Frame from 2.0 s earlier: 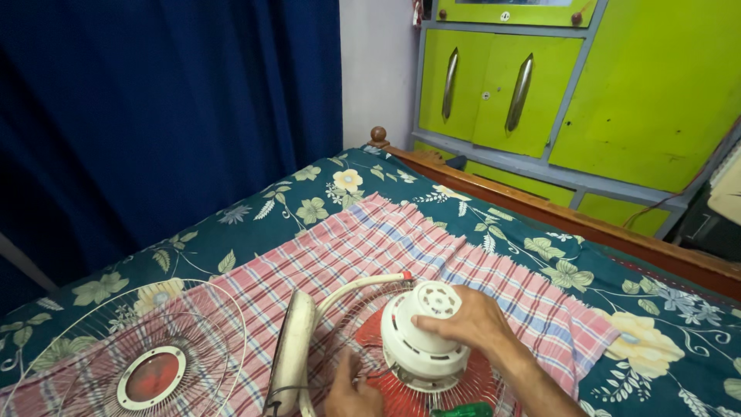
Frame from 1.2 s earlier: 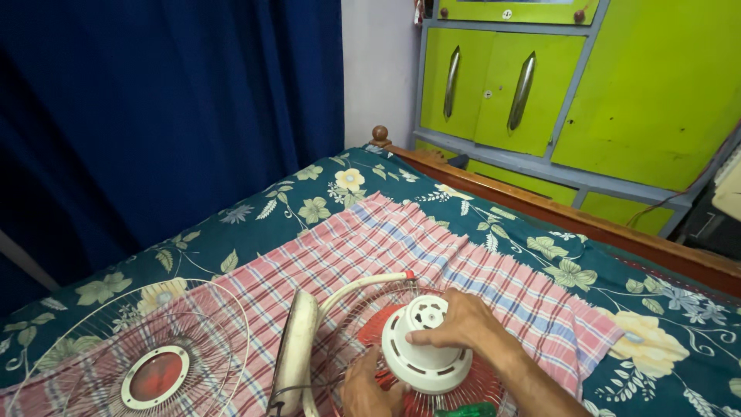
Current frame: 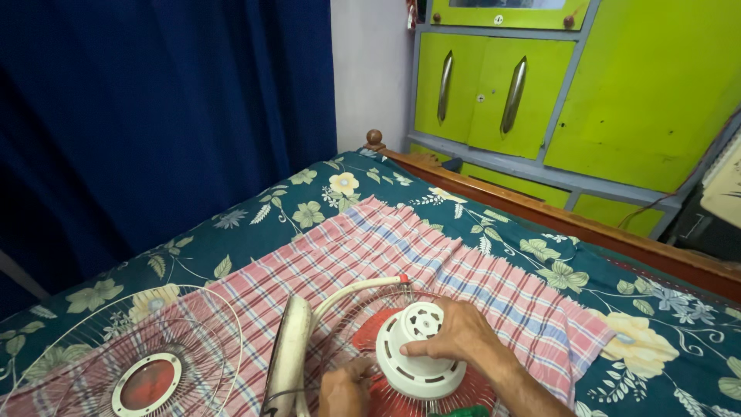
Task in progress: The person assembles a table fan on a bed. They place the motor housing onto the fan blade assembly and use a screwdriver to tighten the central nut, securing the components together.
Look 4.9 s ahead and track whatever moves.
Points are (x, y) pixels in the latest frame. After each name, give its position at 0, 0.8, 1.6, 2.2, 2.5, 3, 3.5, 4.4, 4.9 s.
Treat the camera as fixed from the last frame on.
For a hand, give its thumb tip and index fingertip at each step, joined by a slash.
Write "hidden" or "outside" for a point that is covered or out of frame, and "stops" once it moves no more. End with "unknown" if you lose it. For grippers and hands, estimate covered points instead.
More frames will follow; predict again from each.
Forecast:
left hand: (365, 377)/(371, 356) (443, 361)/(397, 307) (445, 344)/(404, 302) (441, 339)/(404, 299) (462, 387)/(401, 299) (463, 391)/(404, 301) (454, 388)/(402, 299) stops
right hand: (409, 353)/(424, 309) (428, 323)/(431, 315) (433, 317)/(428, 309) (429, 320)/(429, 314) (429, 324)/(428, 319) stops

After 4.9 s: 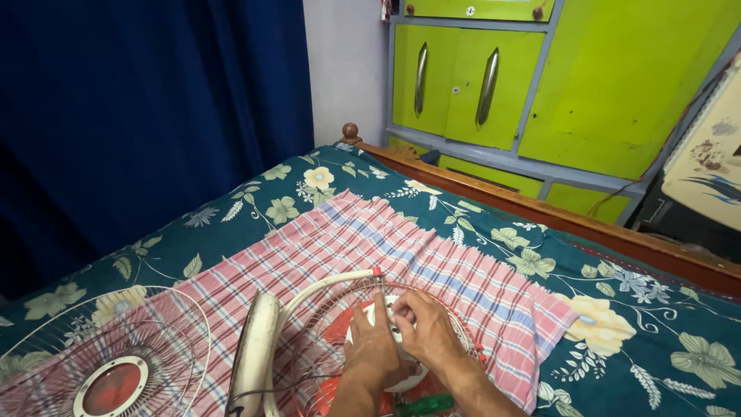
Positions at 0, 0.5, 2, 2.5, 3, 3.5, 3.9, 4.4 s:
left hand: (420, 373)/(375, 292) (419, 370)/(376, 291) (422, 371)/(378, 299) (424, 371)/(378, 295) (422, 369)/(377, 294) (416, 357)/(376, 295) (414, 355)/(378, 297) unknown

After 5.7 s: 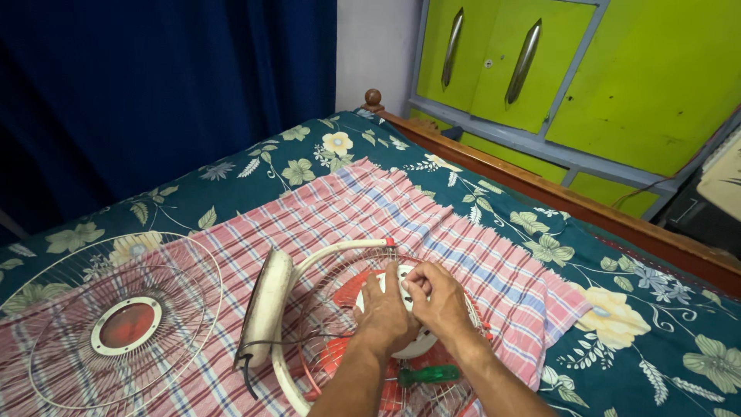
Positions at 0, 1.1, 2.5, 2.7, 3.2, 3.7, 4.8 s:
white plastic motor housing: (401, 308) (401, 305) (406, 306) (406, 306) (405, 306) (422, 305) (404, 318)
left hand: (420, 317)/(389, 261) (439, 356)/(387, 257) (408, 368)/(391, 262) (402, 350)/(389, 266) (394, 316)/(389, 269) (405, 313)/(401, 268) (396, 400)/(386, 282)

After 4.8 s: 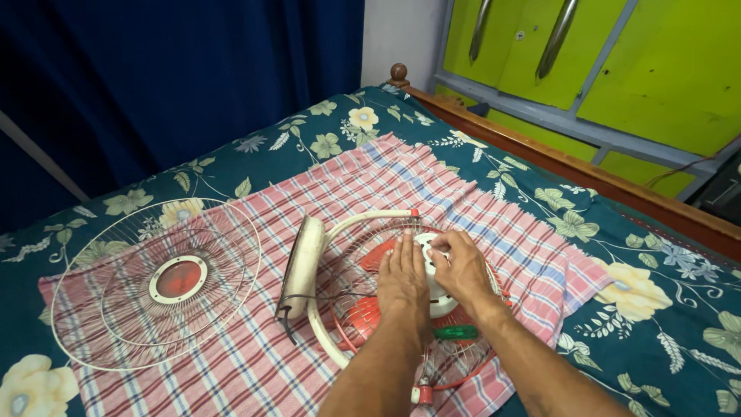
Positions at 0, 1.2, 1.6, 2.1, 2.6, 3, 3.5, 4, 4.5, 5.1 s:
small metal screw: (428, 247) (432, 248) (432, 248) hidden hidden hidden (437, 249) (447, 246) (450, 248) (441, 243)
left hand: (421, 345)/(414, 241) (425, 349)/(414, 241) (424, 347)/(415, 240) (427, 348)/(415, 240) (427, 346)/(414, 239) (426, 343)/(415, 239) (425, 344)/(415, 239) (429, 337)/(415, 238) (438, 340)/(415, 239) (431, 330)/(405, 234)

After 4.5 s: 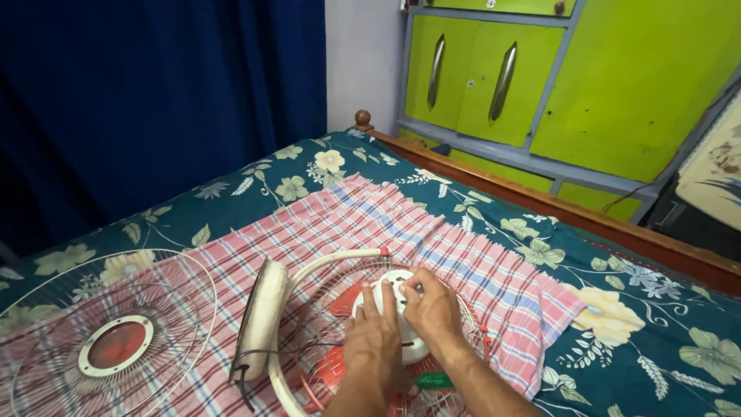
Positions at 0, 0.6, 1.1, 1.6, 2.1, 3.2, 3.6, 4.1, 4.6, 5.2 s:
left hand: (412, 394)/(380, 281) (404, 383)/(369, 276) (414, 380)/(372, 271) (421, 383)/(380, 276) (415, 381)/(380, 274) (424, 394)/(377, 281) (423, 393)/(374, 280) (427, 398)/(375, 284) (428, 397)/(375, 284) (407, 324)/(377, 278)

